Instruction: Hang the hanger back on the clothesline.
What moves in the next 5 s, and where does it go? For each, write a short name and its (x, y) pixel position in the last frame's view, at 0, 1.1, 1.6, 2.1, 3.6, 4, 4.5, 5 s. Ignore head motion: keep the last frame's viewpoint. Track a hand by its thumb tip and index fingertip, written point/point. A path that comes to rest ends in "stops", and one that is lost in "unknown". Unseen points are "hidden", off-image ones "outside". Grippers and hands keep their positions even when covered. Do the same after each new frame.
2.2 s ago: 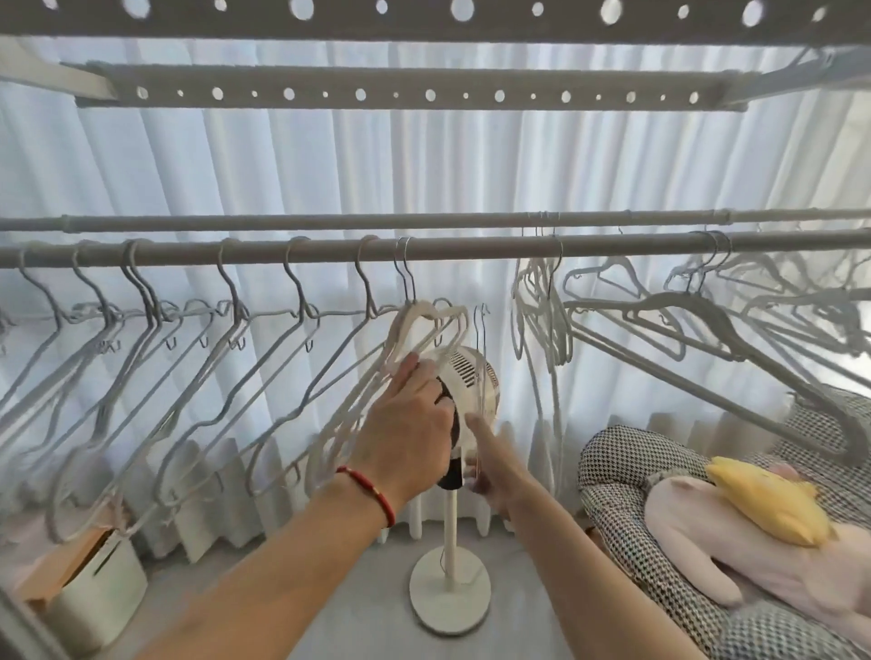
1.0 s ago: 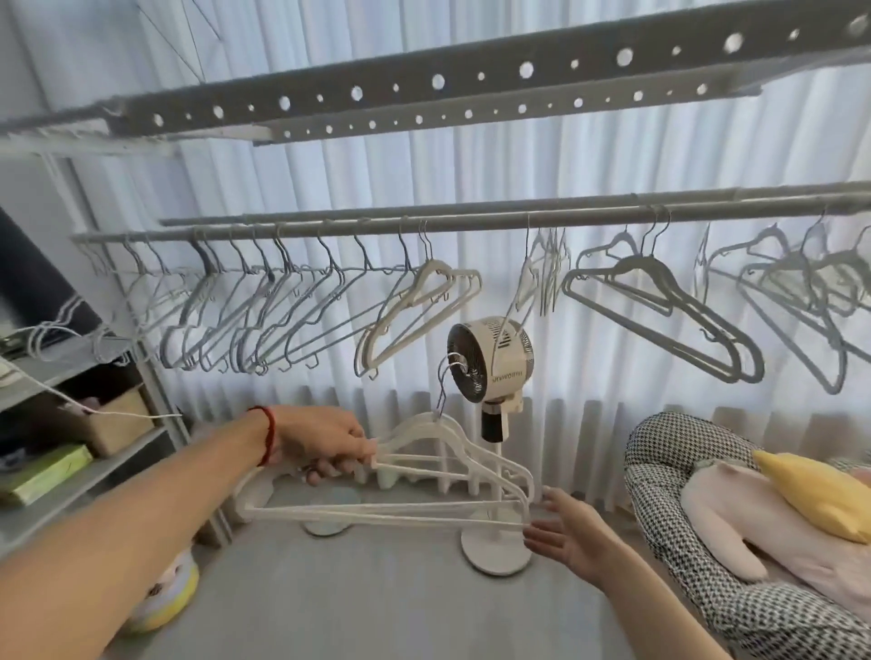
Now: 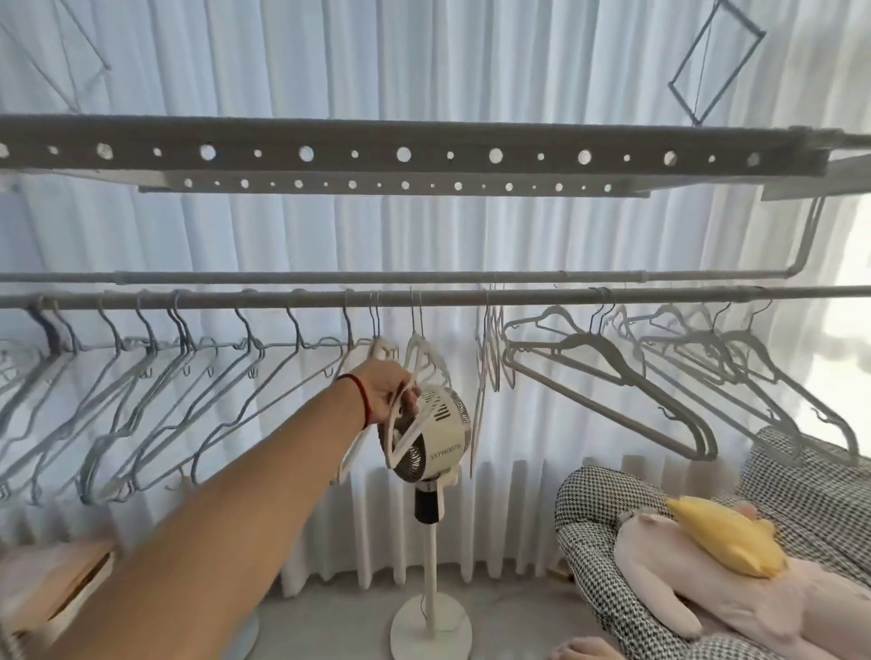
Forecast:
pair of white hangers: (415, 395) (382, 394) stops
white plastic hanger: (479, 388) (472, 396) (445, 389) (430, 382) (428, 356) (439, 392) (424, 393) (424, 393)
bunch of white hangers: (497, 343) (497, 343) (497, 343) (497, 343) (491, 340) (497, 339) (499, 329) (511, 431)
left hand: (406, 387)/(414, 386) (484, 382)/(472, 368) (448, 362)/(452, 371) (426, 331)/(426, 342) (479, 350)/(484, 343) (479, 359)/(485, 352) (485, 364)/(489, 357) (500, 430)/(498, 428)
right hand: outside (510, 356)/(513, 373) (491, 358)/(494, 377) (490, 359)/(495, 378) (448, 354)/(458, 376) (474, 343)/(474, 371) (486, 318)/(488, 343) (503, 441)/(502, 471)

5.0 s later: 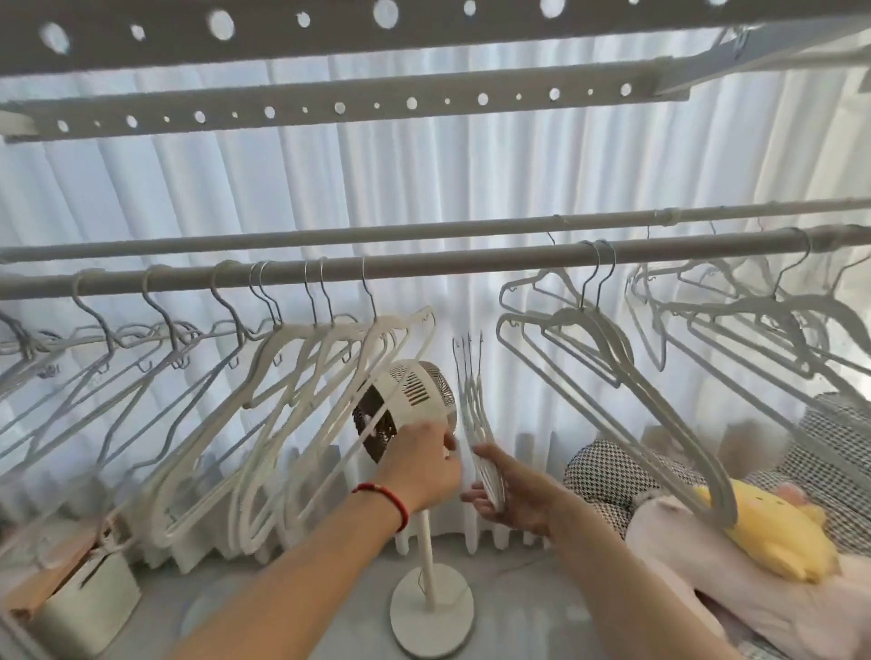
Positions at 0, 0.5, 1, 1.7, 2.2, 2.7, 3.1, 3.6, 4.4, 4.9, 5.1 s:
bunch of white hangers: (479, 435) outside outside (473, 542) (433, 400) (466, 421) (497, 392) stops
pair of white hangers: (612, 395) (612, 395) (612, 395) (612, 395) (612, 395) (612, 395) (622, 381) (510, 393) (518, 390) stops
white plastic hanger: (551, 299) (551, 299) (551, 299) (551, 299) (551, 299) (551, 299) (551, 299) (551, 299) (550, 287) (559, 355) (586, 419)
left hand: (451, 447)/(453, 441) (462, 646)/(480, 571) outside (469, 503)/(498, 544) (435, 350)/(452, 365) (447, 402)/(432, 431) (647, 374)/(626, 362) (561, 363)/(546, 359) (537, 359)/(534, 358) (553, 403)/(549, 385) (577, 443)/(557, 414)
right hand: (464, 453)/(467, 486) outside outside (461, 503)/(461, 544) (437, 351)/(433, 378) (493, 383)/(492, 408) (643, 408)/(637, 387) (541, 421)/(522, 423) (585, 290)/(578, 308) (609, 357)/(607, 384) (641, 412)/(649, 441)

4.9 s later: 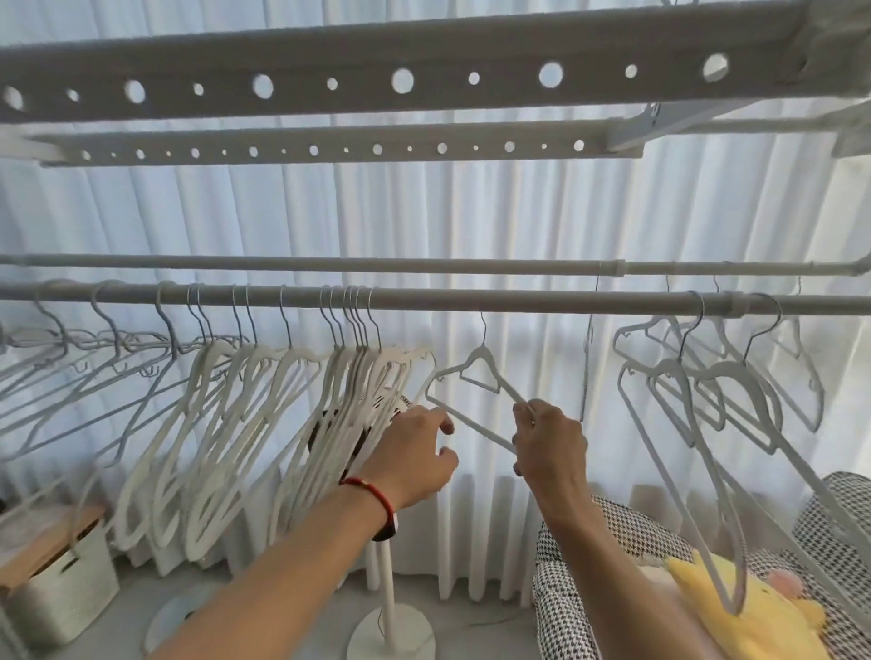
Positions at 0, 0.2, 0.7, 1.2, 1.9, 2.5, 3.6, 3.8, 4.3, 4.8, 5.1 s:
white plastic hanger: (483, 397) (498, 466) outside (399, 543) (407, 446) (415, 436) (413, 427) stops
white plastic hanger: (588, 365) (588, 365) (588, 365) (588, 365) (588, 365) (588, 365) (588, 365) (588, 365) (598, 353) (566, 361) (546, 434)
left hand: (446, 444)/(451, 425) (474, 489)/(466, 457) (396, 624)/(387, 624) (362, 494)/(372, 510) (396, 441)/(407, 415) (396, 426)/(402, 396) (660, 470)/(653, 447) (675, 430)/(668, 431) (589, 385)/(583, 376) (551, 369)/(551, 374) (534, 448)/(535, 454)
right hand: (520, 404)/(518, 432) (538, 465)/(544, 497) (560, 624)/(561, 659) (529, 572)/(559, 526) (553, 622)/(547, 584) (530, 600)/(515, 568) (738, 498)/(791, 472) (712, 491)/(732, 468) (776, 432)/(737, 437) (754, 470)/(724, 481) (663, 580)/(651, 588)

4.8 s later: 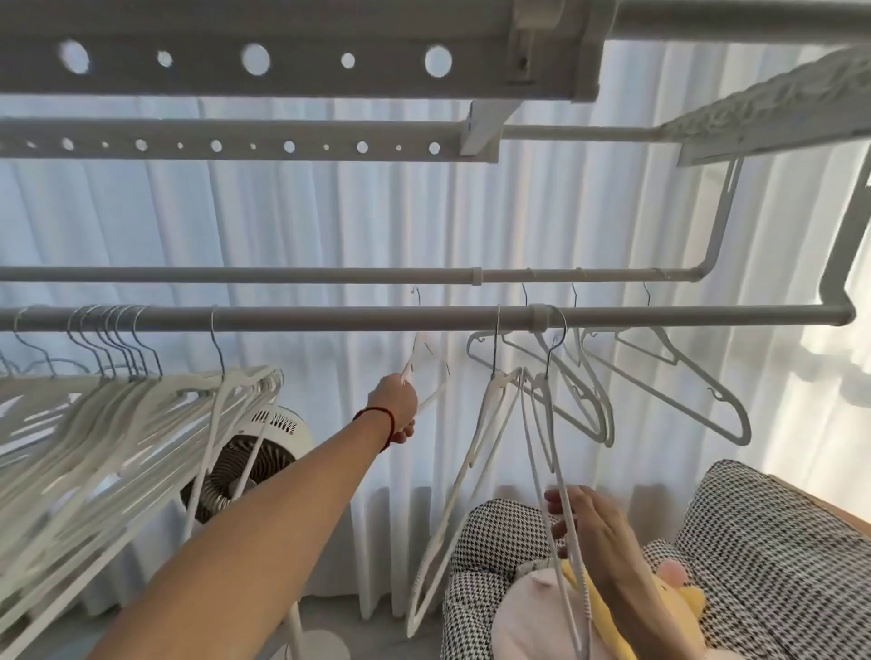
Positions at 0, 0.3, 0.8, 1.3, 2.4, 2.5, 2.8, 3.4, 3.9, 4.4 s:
white plastic hanger: (425, 374) (391, 457) (340, 646) outside (320, 464) (337, 443) (342, 475) stops
pair of white hangers: (558, 381) (558, 381) (558, 381) (558, 381) (558, 381) (558, 381) (558, 381) (561, 374) (537, 359) (557, 441)
left hand: (400, 386)/(406, 390) (365, 476)/(373, 480) outside outside (276, 460)/(275, 449) (289, 462)/(292, 435) (527, 500)/(548, 479) (625, 413)/(596, 384) (591, 421)/(558, 379) (611, 487)/(581, 448)
right hand: (573, 487)/(546, 500) (496, 608)/(486, 617) outside outside (571, 593)/(554, 573) (578, 571)/(563, 553) (609, 512)/(599, 490) (607, 383)/(600, 398) (569, 364)/(558, 380) (576, 449)/(569, 466)

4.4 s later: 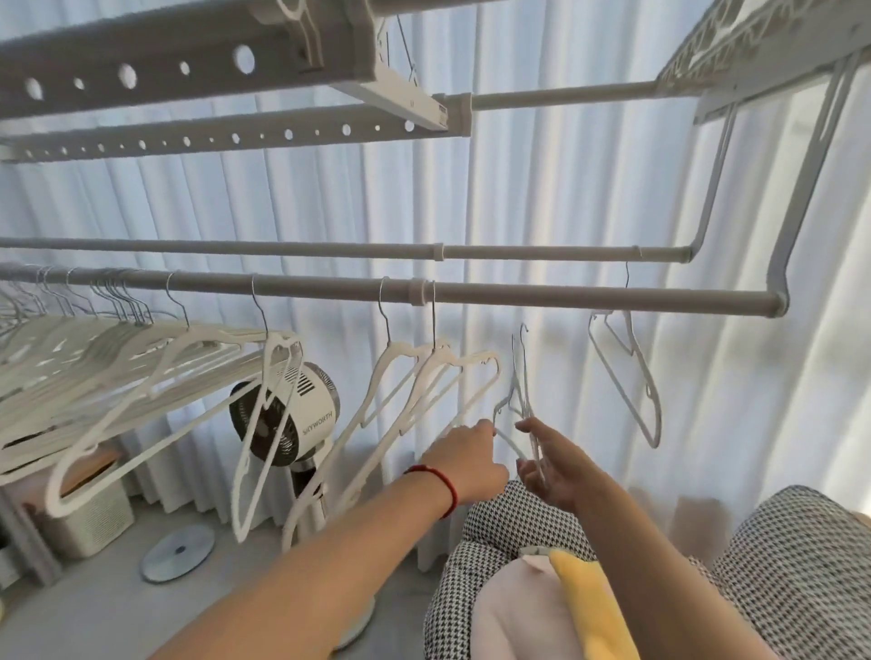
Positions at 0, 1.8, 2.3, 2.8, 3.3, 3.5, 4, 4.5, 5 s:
pair of white hangers: (520, 422) (94, 488) (113, 452) (133, 416) (206, 412) (211, 396) (216, 398) (198, 400) (198, 400)
white plastic hanger: (626, 370) (626, 370) (626, 370) (626, 370) (626, 370) (626, 370) (626, 370) (626, 370) (624, 349)
left hand: (499, 464)/(493, 425) outside unknown
right hand: (511, 429)/(514, 446) outside unknown

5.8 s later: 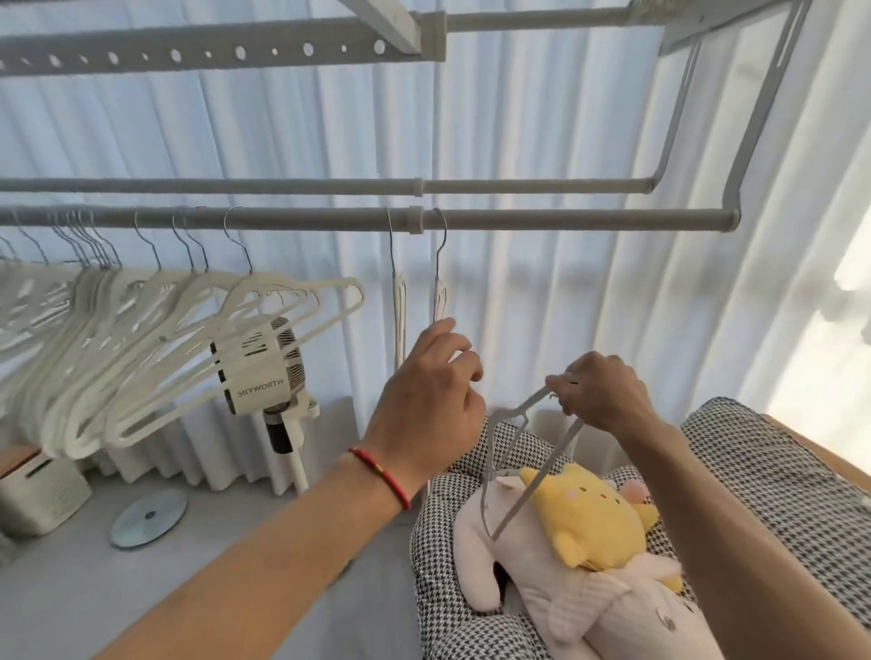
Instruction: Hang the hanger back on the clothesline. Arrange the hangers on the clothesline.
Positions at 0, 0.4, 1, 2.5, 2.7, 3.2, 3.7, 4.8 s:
white plastic hanger: (528, 456) outside (44, 624) hidden hidden hidden hidden hidden
gray wire hanger: hidden hidden hidden hidden hidden (0, 320) (0, 320) outside
left hand: (460, 388)/(474, 382) (269, 659)/(285, 658) outside outside outside outside outside outside
right hand: (556, 383)/(572, 406) (493, 576)/(514, 625) (366, 586)/(372, 584) outside outside outside outside outside

